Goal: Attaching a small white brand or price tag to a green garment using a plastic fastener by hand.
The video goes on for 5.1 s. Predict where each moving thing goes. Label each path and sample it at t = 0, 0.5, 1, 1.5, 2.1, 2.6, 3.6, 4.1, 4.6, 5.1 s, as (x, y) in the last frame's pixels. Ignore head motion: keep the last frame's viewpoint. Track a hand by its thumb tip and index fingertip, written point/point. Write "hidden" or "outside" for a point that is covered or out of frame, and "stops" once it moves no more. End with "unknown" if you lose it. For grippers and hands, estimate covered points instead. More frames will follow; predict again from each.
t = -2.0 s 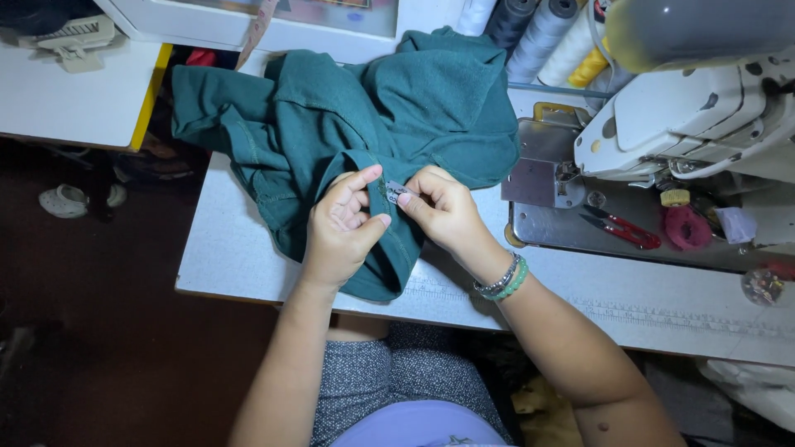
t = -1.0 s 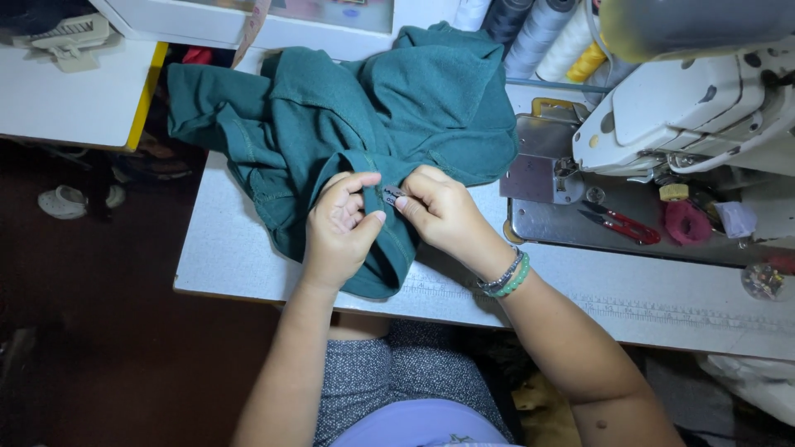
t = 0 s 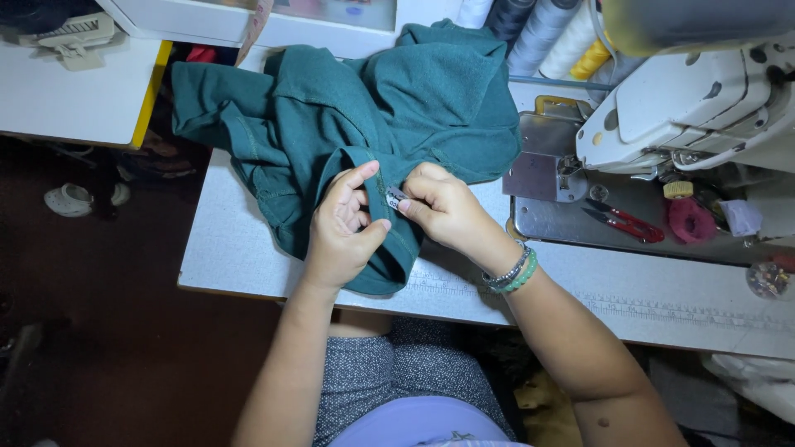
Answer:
silver razor blade: (396, 199) (394, 200) (409, 175) (423, 158) (403, 179) (401, 188) (394, 194) stops
left hand: (387, 222)/(377, 164) (386, 222)/(373, 161) (379, 219)/(360, 151) (381, 179)/(372, 196) (368, 185)/(367, 190) (364, 198)/(374, 192) (372, 199)/(365, 198) (371, 200)/(362, 199) (370, 203)/(359, 202) (366, 205)/(357, 203)
right hand: (399, 199)/(410, 210) (398, 202)/(409, 211) (410, 180)/(418, 196) (424, 163)/(415, 171) (396, 185)/(405, 195) (397, 192)/(411, 205) (393, 198)/(406, 210) stops

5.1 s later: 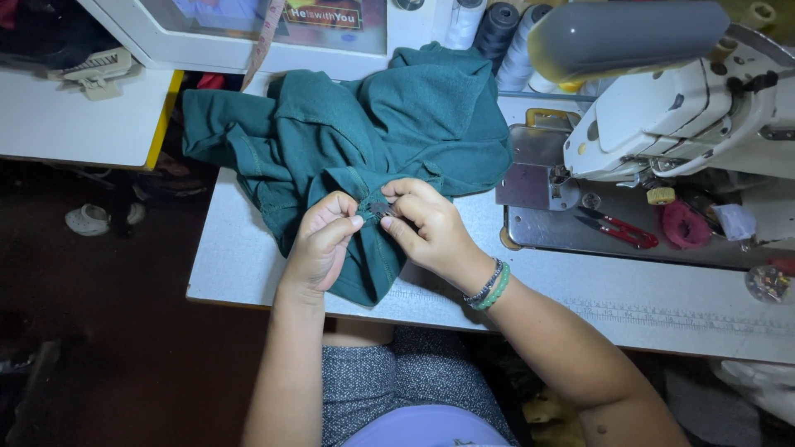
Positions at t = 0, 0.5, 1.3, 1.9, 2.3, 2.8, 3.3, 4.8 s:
silver razor blade: (381, 210) (383, 213) (424, 189) (416, 172) (403, 186) (390, 193) (385, 199) (386, 206)
left hand: (362, 219)/(354, 218) (361, 219)/(353, 220) (381, 223)/(371, 199) (377, 192)/(373, 202) (367, 194)/(368, 201) (362, 199)/(362, 205) (367, 205)/(365, 217) (364, 218)/(354, 229)
right hand: (381, 214)/(394, 222) (383, 217)/(396, 225) (418, 190)/(431, 206) (409, 178)/(419, 192) (396, 192)/(405, 207) (390, 197)/(403, 208) (387, 203)/(399, 211) (384, 212)/(398, 220)

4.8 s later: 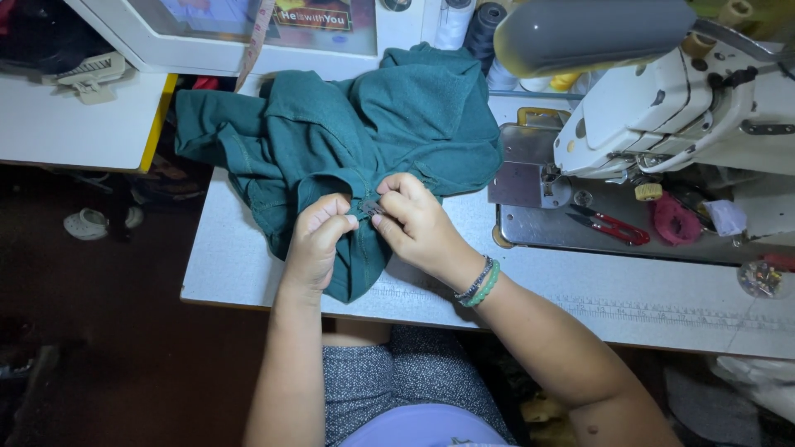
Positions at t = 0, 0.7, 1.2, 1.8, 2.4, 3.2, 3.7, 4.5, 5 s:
silver razor blade: (375, 209) (385, 199) (371, 207) (371, 211) (369, 211) (394, 194) (375, 202) (363, 214) (362, 215)
left hand: (355, 221)/(344, 232) (351, 208)/(351, 223) (352, 215)/(341, 222) (348, 221)/(341, 225) (344, 225)/(338, 227) (336, 227)/(343, 190) (343, 211)/(343, 225) (341, 223)/(345, 230) (343, 225)/(344, 233)
right hand: (373, 214)/(388, 223) (382, 204)/(391, 216) (372, 211)/(386, 221) (371, 218)/(385, 225) (369, 218)/(383, 226) (392, 202)/(402, 211) (371, 210)/(384, 222) (363, 220)/(378, 228) (361, 223)/(376, 229)

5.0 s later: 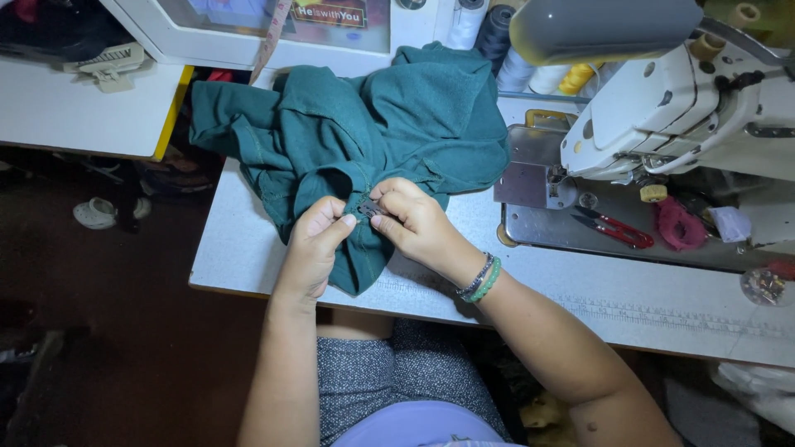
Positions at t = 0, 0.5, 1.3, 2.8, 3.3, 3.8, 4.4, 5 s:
silver razor blade: (371, 209) (375, 210) (389, 203) (443, 233) (411, 169) (415, 187) (395, 189) (387, 209)
left hand: (352, 218)/(352, 226) (349, 221)/(349, 231) (348, 218)/(349, 228) (366, 206)/(347, 155) (357, 195)/(357, 175) (393, 213)/(374, 214) (370, 214)/(369, 215) (361, 213)/(364, 220)
right hand: (370, 216)/(385, 223) (374, 217)/(388, 224) (383, 209)/(395, 217) (438, 238)/(457, 245) (399, 181)/(407, 169) (412, 184)/(416, 186) (384, 189)/(388, 188) (379, 210)/(387, 212)

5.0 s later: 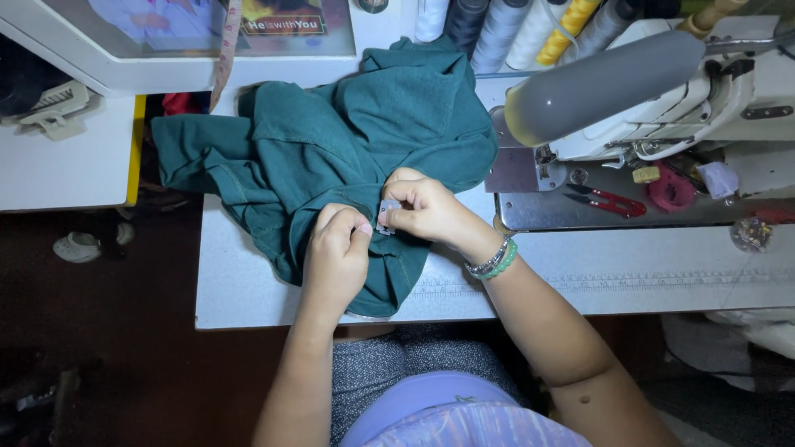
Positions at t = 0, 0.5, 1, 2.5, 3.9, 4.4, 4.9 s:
silver razor blade: (388, 216) (377, 222) (404, 194) (392, 204) (380, 217) (390, 207) (388, 212)
left hand: (362, 226)/(367, 233) (356, 226)/(361, 232) (384, 226)/(367, 217) (352, 223)/(359, 234) (353, 225)/(358, 234) (349, 227)/(354, 233) (365, 227)/(362, 232)
right hand: (380, 219)/(388, 219) (372, 220)/(376, 223) (396, 191)/(404, 198) (383, 203)/(392, 211) (373, 215)/(382, 218) stops

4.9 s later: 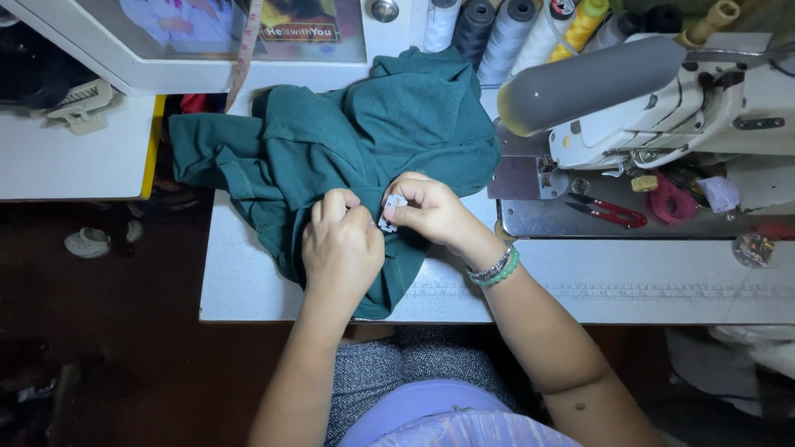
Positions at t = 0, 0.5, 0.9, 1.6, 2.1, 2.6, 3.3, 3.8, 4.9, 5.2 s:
silver razor blade: (391, 212) (386, 214) (383, 212) (384, 211) (376, 217) (381, 214) (377, 220) (380, 216) stops
left hand: (369, 226)/(366, 231) (358, 224)/(362, 228) (358, 225)/(362, 227) (358, 230)/(360, 229) (357, 230)/(359, 230) (357, 232)/(359, 231) (354, 234)/(356, 235) (351, 235)/(351, 238) (353, 223)/(356, 227) (350, 223)/(353, 226)

